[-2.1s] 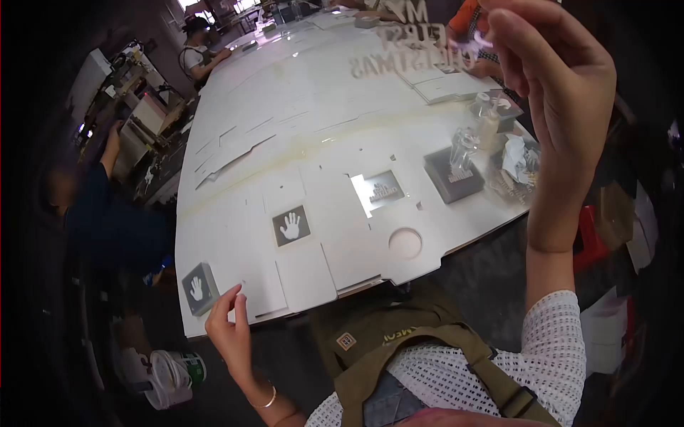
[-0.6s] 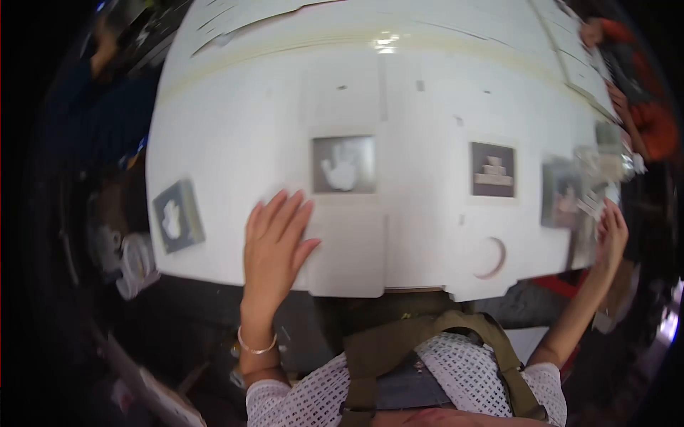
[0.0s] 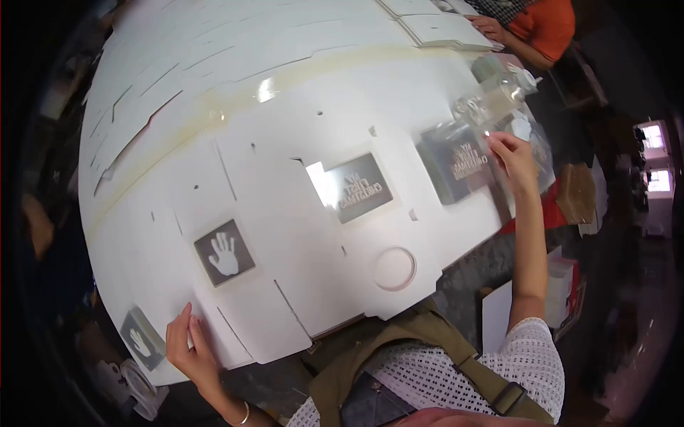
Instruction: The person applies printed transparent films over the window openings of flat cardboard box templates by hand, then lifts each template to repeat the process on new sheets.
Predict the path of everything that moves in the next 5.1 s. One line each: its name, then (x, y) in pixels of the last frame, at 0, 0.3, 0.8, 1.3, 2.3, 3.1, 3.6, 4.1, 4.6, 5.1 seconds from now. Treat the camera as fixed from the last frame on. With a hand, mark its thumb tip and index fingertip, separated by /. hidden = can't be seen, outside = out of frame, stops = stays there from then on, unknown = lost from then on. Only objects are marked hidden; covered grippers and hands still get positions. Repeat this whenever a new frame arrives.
clear film with My First Christmas lettering: (466, 161) (469, 160) (459, 161) (466, 152) (466, 152) (461, 161) (472, 166) (363, 188) stops
white die-cut cardboard box template: (134, 117) (134, 117) (123, 113) (111, 206) (281, 253) (287, 240) stops
left hand: (192, 320)/(190, 308) (114, 238)/(120, 223) (112, 132)/(116, 126) unknown
right hand: (493, 140)/(486, 137) (492, 129)/(488, 122) (440, 132)/(437, 126) (378, 45)/(318, 72) (436, 267)/(428, 228) (477, 146)/(478, 147) (514, 147)/(505, 141) (387, 164)/(384, 162) stops

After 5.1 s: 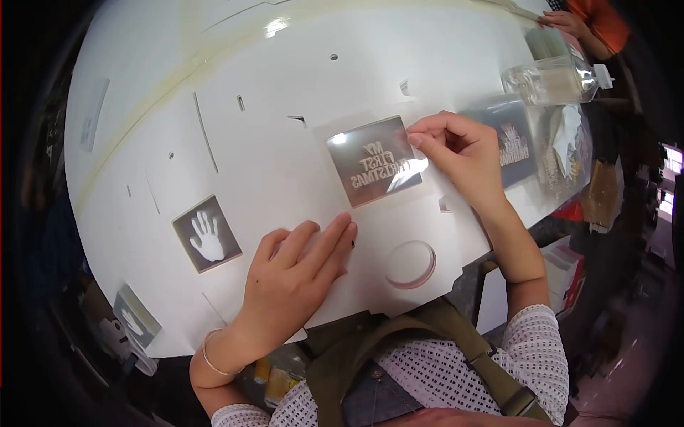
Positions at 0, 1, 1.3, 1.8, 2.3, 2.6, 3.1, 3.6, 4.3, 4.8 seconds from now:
clear film with white handprint: (131, 319) (134, 303) (137, 302) (128, 339) (196, 268) (215, 229) (215, 230) (209, 237) stops
white die-cut cardboard box template: hidden hidden hidden (107, 102) (107, 102) (107, 102) (107, 102) (107, 102) (107, 102) (110, 86)
left hand: (333, 264)/(346, 230) (124, 313)/(121, 308) (124, 319)/(121, 317) (113, 370)/(108, 357) (152, 328)/(140, 309) (196, 317)/(185, 306) (213, 317)/(194, 300) (213, 313)/(197, 294) (110, 249)/(118, 225) (95, 107)/(101, 101)
right hand: (417, 141)/(415, 132) (482, 205)/(479, 190) (461, 215)/(461, 200) (306, 319)/(278, 320) (185, 253)/(183, 245) (210, 198)/(209, 192) (213, 196)/(211, 188) (210, 199)/(209, 194) (283, 146)/(266, 138) (396, 138)/(386, 134)

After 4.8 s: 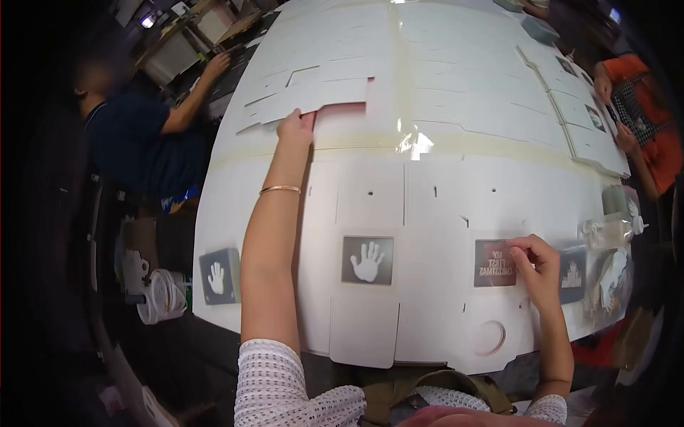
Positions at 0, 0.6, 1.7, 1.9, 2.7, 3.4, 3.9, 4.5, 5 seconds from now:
white die-cut cardboard box template: (310, 96) (411, 270) (403, 275) (403, 277) (402, 272) stops
clear film with My First Christmas lettering: (572, 274) (572, 274) (572, 274) (572, 274) (573, 272) (593, 284) (502, 266) stops
left hand: (297, 103)/(300, 101) (243, 262)/(253, 243) (281, 263)/(276, 246) (281, 261)/(275, 248) (262, 257)/(262, 245) (298, 274)/(299, 258) (439, 320)/(463, 299) (447, 319)/(471, 297) (454, 315)/(468, 299)
right hand: (517, 250)/(512, 246) (585, 256)/(563, 252) (521, 299)/(529, 277) (534, 302)/(540, 286) (587, 262)/(588, 265) (618, 270)/(616, 262) (529, 255)/(528, 252) (525, 253)/(523, 249) (522, 254)/(523, 250)

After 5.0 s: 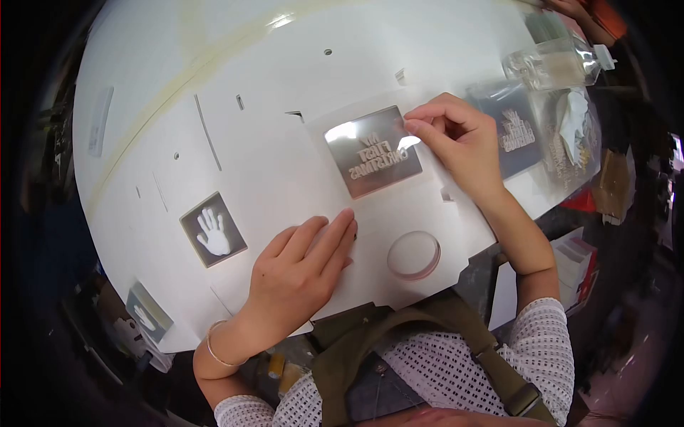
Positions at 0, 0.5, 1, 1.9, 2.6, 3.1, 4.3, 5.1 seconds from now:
clear film with white handprint: (144, 316) (144, 316) (144, 316) (143, 317) (170, 326) (225, 222) (219, 228) (210, 235)
left hand: (338, 258)/(346, 229) (338, 261)/(350, 224) (137, 294)/(119, 278) (134, 333)/(133, 329) (155, 345)/(157, 336) (180, 327)/(173, 319) (217, 306)/(205, 289) (219, 307)/(203, 287)
right hand: (414, 126)/(413, 119) (413, 129)/(412, 121) (452, 128)/(443, 111) (400, 271)/(388, 269) (188, 333)/(174, 317) (219, 195)/(222, 189) (209, 193)/(208, 188) (215, 196)/(195, 186)

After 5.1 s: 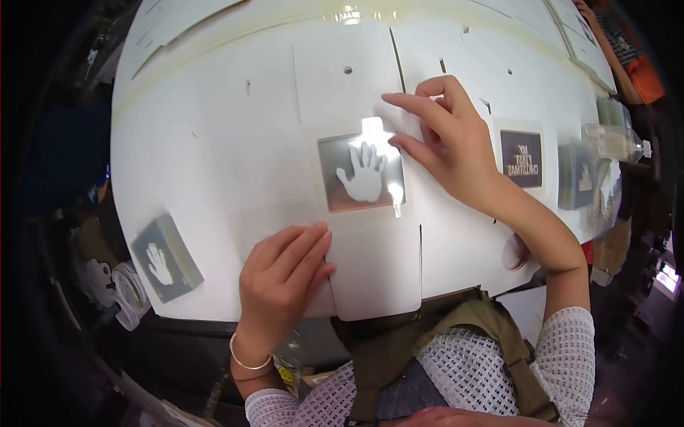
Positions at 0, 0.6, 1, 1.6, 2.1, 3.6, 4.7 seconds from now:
clear film with white handprint: (262, 208) (262, 208) (271, 234) (406, 245) (564, 146) (578, 245) (556, 276)
white die-cut cardboard box template: (187, 27) (187, 27) (187, 27) (187, 27) outside (447, 219) (440, 211)
left hand: (328, 267)/(327, 235) (240, 239)/(207, 205) (229, 238)/(224, 238) (385, 292)/(378, 281) (190, 15)/(200, 12) (221, 205)/(215, 187) (223, 197)/(210, 178)
right hand: (407, 131)/(398, 109) (519, 156)/(512, 151) (527, 197)/(521, 191) (477, 278)/(472, 273) (592, 145)/(591, 141) (590, 250)/(586, 251) (575, 262)/(568, 263)

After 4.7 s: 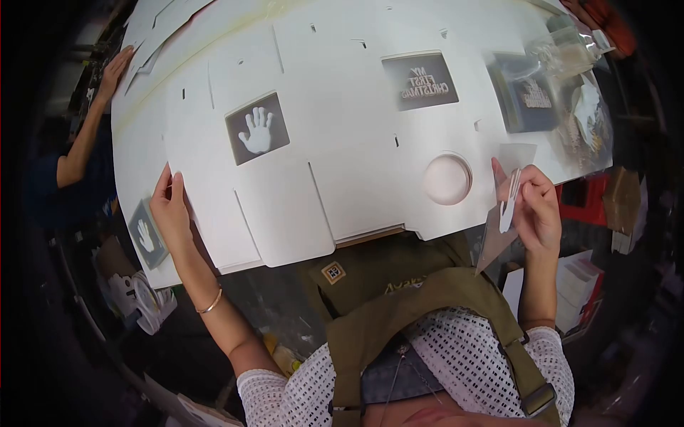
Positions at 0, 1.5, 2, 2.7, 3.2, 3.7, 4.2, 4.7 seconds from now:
clear film with white handprint: (508, 206) (252, 131) stops
white die-cut cardboard box template: (331, 149) (290, 170) stops
clear film with My First Christmas lettering: (532, 95) (532, 95) (532, 95) (532, 95) (532, 95) (532, 96) (534, 94) (612, 88)
left hand: (177, 173)/(172, 164) (230, 197)/(223, 182) (235, 200)/(228, 182) (237, 198)/(229, 179) (241, 206)/(229, 180) (222, 197)/(215, 172) (269, 171)/(271, 143) (272, 191)/(274, 163)
right hand: (527, 182)/(521, 187) (285, 106)/(280, 107) (285, 108)/(282, 109) (291, 113)/(286, 110) (389, 50)/(375, 38) (548, 87)/(554, 86) (554, 88)/(555, 94) (637, 93)/(631, 82)

